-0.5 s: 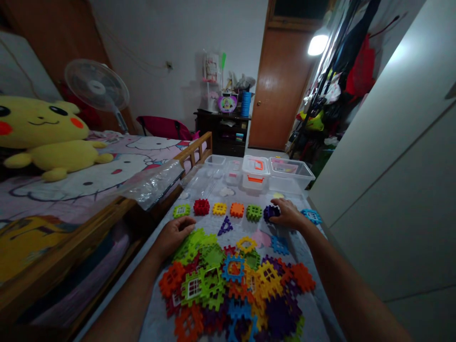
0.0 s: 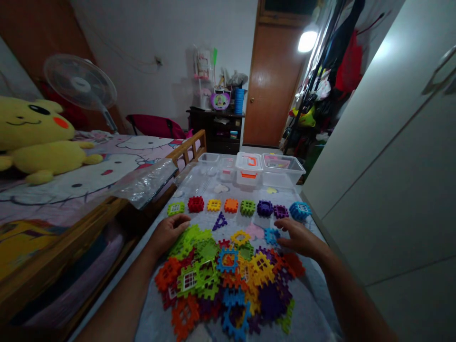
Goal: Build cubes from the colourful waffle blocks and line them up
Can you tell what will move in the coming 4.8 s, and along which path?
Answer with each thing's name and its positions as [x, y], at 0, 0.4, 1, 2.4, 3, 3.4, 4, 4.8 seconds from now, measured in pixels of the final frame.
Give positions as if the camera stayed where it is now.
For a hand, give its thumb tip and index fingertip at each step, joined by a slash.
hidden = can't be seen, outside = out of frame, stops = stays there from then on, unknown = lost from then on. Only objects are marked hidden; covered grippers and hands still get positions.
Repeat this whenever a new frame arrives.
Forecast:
blue square waffle block: [271, 236] [271, 236] [275, 231] [274, 233] [274, 233] [274, 233] [274, 233] [301, 206]
pile of colourful waffle blocks: [225, 277] [225, 277] [225, 277] [228, 276] [228, 261] [227, 258] [224, 265] [224, 265]
left hand: [192, 223]/[191, 222] [191, 222]/[191, 221] [192, 223]/[191, 222] [216, 335]/[222, 278] [215, 291]/[223, 260] [214, 291]/[223, 259] [190, 221]/[191, 221] [186, 224]/[187, 222]
right hand: [279, 240]/[273, 226] [276, 246]/[269, 230] [277, 239]/[271, 224] outside/[247, 281] [241, 299]/[240, 259] [242, 289]/[238, 255] [262, 264]/[257, 245] [300, 215]/[294, 201]

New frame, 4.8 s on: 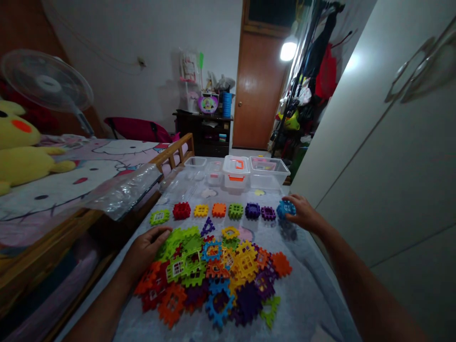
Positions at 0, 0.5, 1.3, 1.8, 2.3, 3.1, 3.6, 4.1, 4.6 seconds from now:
purple triangular waffle block: [207, 227] [207, 227] [207, 227] [207, 227] [205, 231] [221, 224] hidden hidden hidden
blue square frame block: [212, 252] [212, 252] [212, 252] [212, 252] [212, 252] [212, 252] [212, 252] [220, 241] [254, 226]
right hand: [286, 215]/[280, 202] [290, 216]/[283, 200] [291, 215]/[282, 202] [267, 227]/[260, 214] [215, 233]/[203, 230] [226, 230]/[219, 227] [230, 249]/[228, 244] [227, 240]/[221, 241] [257, 218]/[254, 218]

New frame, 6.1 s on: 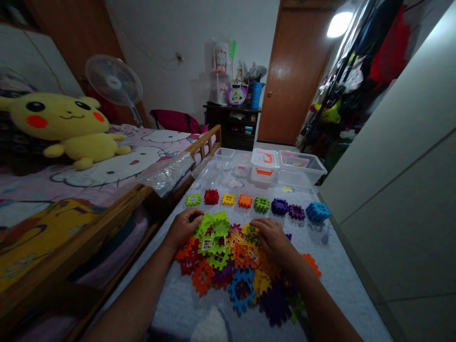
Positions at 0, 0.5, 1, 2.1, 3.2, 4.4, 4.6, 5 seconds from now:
blue square frame block: hidden [273, 228] [273, 228] [273, 228] [274, 229] [282, 226] [284, 225] [290, 227]
blue waffle block with round opening: [242, 290] [240, 289] [239, 289] [278, 230] [276, 228] [283, 225] [285, 224] [291, 227]
right hand: [259, 235]/[247, 229] [248, 292]/[242, 277] [244, 299]/[246, 302] [287, 231]/[284, 232] [278, 236]/[272, 220] [282, 235]/[280, 218] [285, 234]/[282, 218] [289, 235]/[287, 219]

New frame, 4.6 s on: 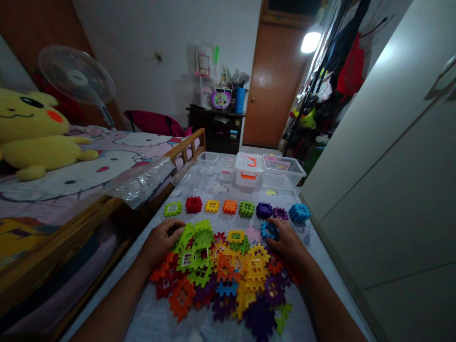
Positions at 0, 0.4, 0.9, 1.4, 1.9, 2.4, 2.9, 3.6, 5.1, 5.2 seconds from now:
purple triangular waffle block: [279, 249] [279, 249] [279, 249] [279, 249] [279, 249] [279, 249] [270, 241] hidden hidden hidden
blue square frame block: [269, 230] [274, 231] [280, 224] [301, 209] stops
blue waffle block with round opening: [269, 229] [275, 231] [281, 223] [302, 208] stops
right hand: [270, 238]/[266, 222] [274, 239]/[272, 223] [279, 231]/[277, 213] [304, 214]/[300, 198] [305, 215]/[301, 197] [284, 240]/[278, 236] [273, 243]/[267, 231] [267, 244]/[261, 238] [261, 251]/[263, 244] [261, 253]/[262, 244]

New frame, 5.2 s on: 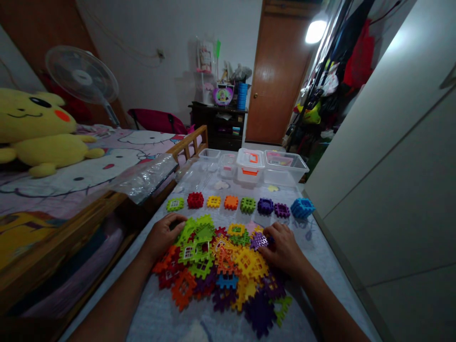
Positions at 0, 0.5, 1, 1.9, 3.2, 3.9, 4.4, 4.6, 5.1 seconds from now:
solid purple waffle block: [259, 241] [262, 239] [289, 228] [281, 234] [278, 231] stops
purple window waffle block: [273, 284] [273, 284] [273, 284] [273, 284] [271, 277] [273, 244] [276, 244] [276, 244] [278, 237]
right hand: [262, 247]/[263, 239] [268, 233]/[268, 235] [292, 222]/[291, 224] [287, 230]/[284, 229] [277, 288]/[271, 274] [275, 242]/[272, 239] [277, 255]/[273, 235] [276, 260]/[271, 239] [277, 245]/[277, 231]

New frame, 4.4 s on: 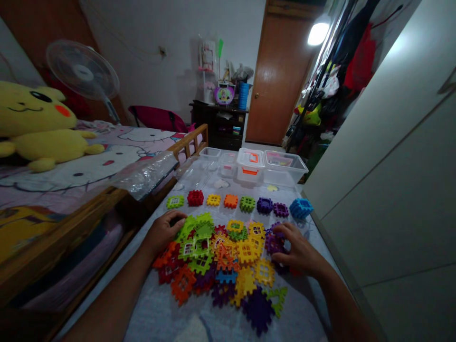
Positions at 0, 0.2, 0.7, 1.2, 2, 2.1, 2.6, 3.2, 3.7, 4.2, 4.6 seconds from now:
solid purple waffle block: [276, 227] [276, 227] [279, 227] [281, 227] [290, 227] [291, 228] [289, 228] [281, 208] stops
purple window waffle block: [274, 242] [274, 243] [276, 236] [281, 226] [292, 226] [293, 227] [289, 227] [282, 207] stops
right hand: [275, 253]/[271, 234] [274, 258]/[270, 238] [275, 243]/[276, 230] [276, 230]/[283, 221] [291, 228]/[293, 220] [292, 226]/[295, 220] [285, 232]/[289, 223] [284, 217]/[282, 205] [283, 215]/[278, 205] [287, 213]/[283, 197] [275, 244]/[273, 229]

